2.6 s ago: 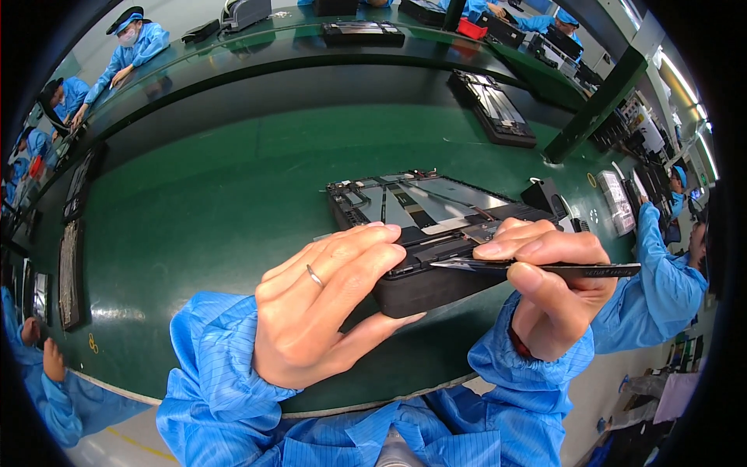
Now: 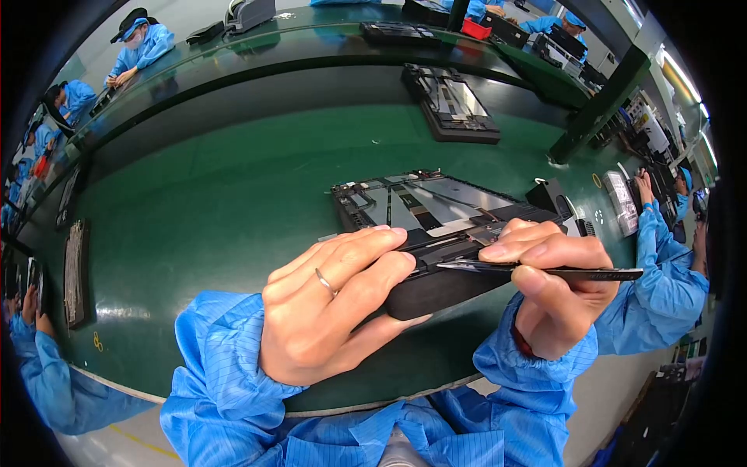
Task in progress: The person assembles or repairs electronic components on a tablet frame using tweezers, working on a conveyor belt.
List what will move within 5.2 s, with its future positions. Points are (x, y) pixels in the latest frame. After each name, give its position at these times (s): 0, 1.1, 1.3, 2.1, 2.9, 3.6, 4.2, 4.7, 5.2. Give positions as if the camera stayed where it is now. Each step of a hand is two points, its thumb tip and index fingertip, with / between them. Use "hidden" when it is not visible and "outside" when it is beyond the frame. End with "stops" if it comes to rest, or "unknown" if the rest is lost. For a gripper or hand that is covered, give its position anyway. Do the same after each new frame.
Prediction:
black tweezers: (540, 271) (552, 269) (552, 270) (625, 195) (574, 245) (463, 306) (505, 269) (518, 224) (514, 228)
tablet frame on black foam tray: (446, 233) (460, 230) (458, 230) (499, 202) (435, 223) (431, 233) (441, 218) (448, 218) (441, 221)
left hand: (399, 312)/(407, 259) (414, 305)/(425, 260) (405, 299)/(424, 268) (382, 209)/(387, 169) (402, 289)/(415, 255) (400, 283)/(407, 270) (395, 287)/(411, 247) (393, 278)/(401, 230) (392, 283)/(397, 231)
right hand: (514, 282)/(536, 258) (534, 276)/(542, 255) (529, 279)/(540, 256) (611, 178)/(616, 168) (565, 248)/(559, 229) (444, 316)/(441, 309) (505, 272)/(500, 265) (508, 226)/(510, 211) (504, 232)/(506, 218)

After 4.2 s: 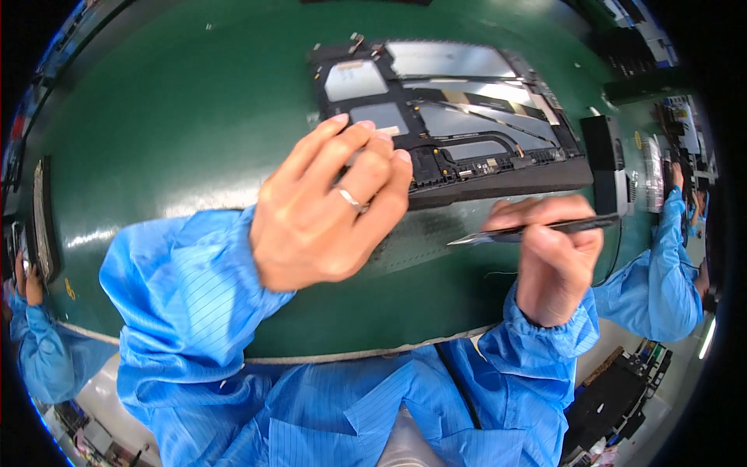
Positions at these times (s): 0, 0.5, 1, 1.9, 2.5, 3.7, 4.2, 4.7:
black tweezers: (535, 230) (579, 177) (572, 182) (582, 178) (553, 245) (463, 156) (449, 156) (456, 150)
tablet frame on black foam tray: (449, 120) (457, 126) (448, 130) (459, 127) (466, 125) outside stops
left hand: (370, 208)/(396, 158) (361, 205)/(376, 134) (358, 212)/(368, 136) unknown
right hand: (533, 236)/(528, 220) (563, 173)/(570, 149) (554, 182)/(564, 159) (568, 179)/(572, 156) (513, 214)/(572, 209) (437, 162)/(438, 147) (421, 161)/(418, 145) (432, 155)/(429, 143)

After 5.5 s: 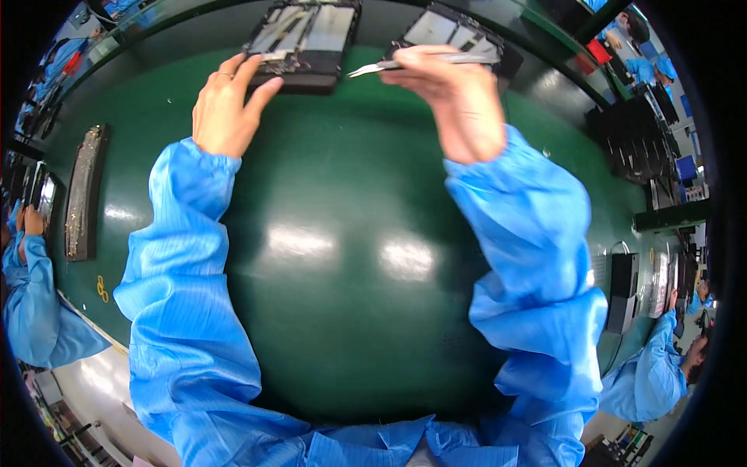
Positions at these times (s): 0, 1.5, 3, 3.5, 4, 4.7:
black tweezers: (423, 63) (588, 375) (658, 329) (659, 323) (661, 319) (663, 315)
tablet frame on black foam tray: (302, 41) (567, 397) (648, 283) (662, 289) (666, 287) (670, 285)
left hand: (282, 84)/(263, 58) (374, 385)/(425, 371) unknown
right hand: (415, 58)/(409, 56) (587, 383)/(583, 373) (646, 327)/(660, 321) (647, 321)/(660, 317) unknown

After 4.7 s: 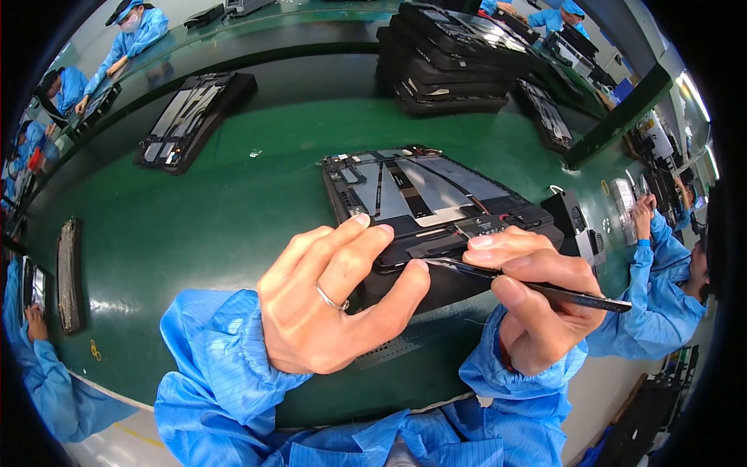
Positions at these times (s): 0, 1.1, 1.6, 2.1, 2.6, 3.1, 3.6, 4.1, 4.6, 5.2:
black tweezers: (529, 284) (594, 166) (610, 219) (508, 296) (506, 293) (573, 264) (581, 219) (582, 215) (586, 211) (592, 228)
tablet frame on black foam tray: (434, 217) (513, 182) (479, 221) (487, 225) (486, 224) (512, 212) (522, 205) (526, 203) (531, 201) (537, 198)
left hand: (382, 289)/(412, 267) (428, 186)/(456, 152) (451, 277)/(471, 250) (469, 270)/(472, 261) (464, 270)/(473, 257) (465, 271)/(487, 231) (477, 264)/(489, 216) (487, 261)/(500, 214) unknown
right hand: (501, 293)/(517, 267) (602, 169)/(597, 160) (610, 224)/(600, 203) (489, 305)/(486, 295) (488, 301)/(486, 296) (571, 271)/(567, 258) (569, 220)/(573, 207) (574, 218)/(575, 205) (577, 213)/(580, 202) (569, 229)/(582, 214)

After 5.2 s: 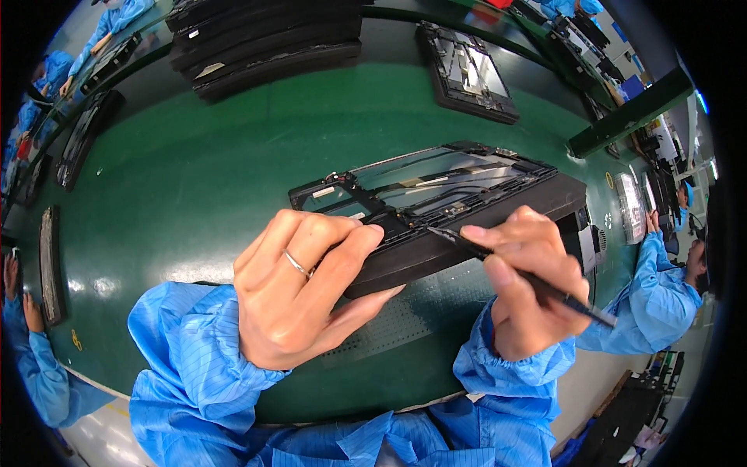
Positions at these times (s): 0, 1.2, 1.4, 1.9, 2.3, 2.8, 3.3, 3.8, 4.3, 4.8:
black tweezers: (523, 274) (631, 241) (614, 207) (524, 108) (491, 98) (514, 106) (541, 117) (571, 132) (584, 205) (565, 190)
tablet frame on black foam tray: (434, 208) (414, 106) (327, 75) (373, 10) (404, 39) (409, 30) (405, 31) (407, 14) (411, 53) (441, 70)
tablet frame on black foam tray: (469, 72) (469, 72) (469, 72) (469, 72) (451, 70) (426, 62) (427, 56) (520, 107) (529, 176) (497, 169)
left hand: (366, 282)/(370, 230) (313, 151)/(304, 124) (233, 124)/(216, 128) (270, 83)/(271, 49) (343, 72)/(351, 55) (357, 66)/(361, 53) (357, 64)/(362, 51) (373, 32)/(388, 21) (463, 93)/(451, 65) (476, 189)/(437, 153)
right hand: (482, 266)/(504, 250) (630, 238)/(634, 225) (619, 194)/(610, 191) (514, 105)/(511, 114) (479, 94)/(483, 104) (447, 79)/(447, 91) (434, 59)/(436, 69) (556, 128)/(546, 127) (577, 208)/(564, 208) (558, 199)/(541, 188)

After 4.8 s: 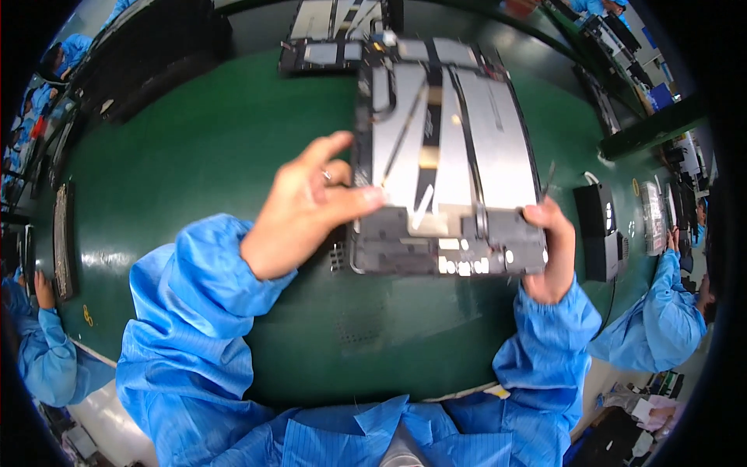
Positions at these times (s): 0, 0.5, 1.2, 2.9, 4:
black tweezers: (545, 193) (541, 263) (490, 283) hidden (334, 330)
tablet frame on black foam tray: (446, 158) (277, 197) (233, 237) stops
left hand: (374, 186)/(350, 138) (184, 259)/(178, 190) (175, 279)/(168, 238) (342, 352)/(372, 291) (251, 369)/(205, 321)
right hand: (530, 206)/(511, 186) (540, 245)/(521, 251) (474, 289)/(477, 274) unknown

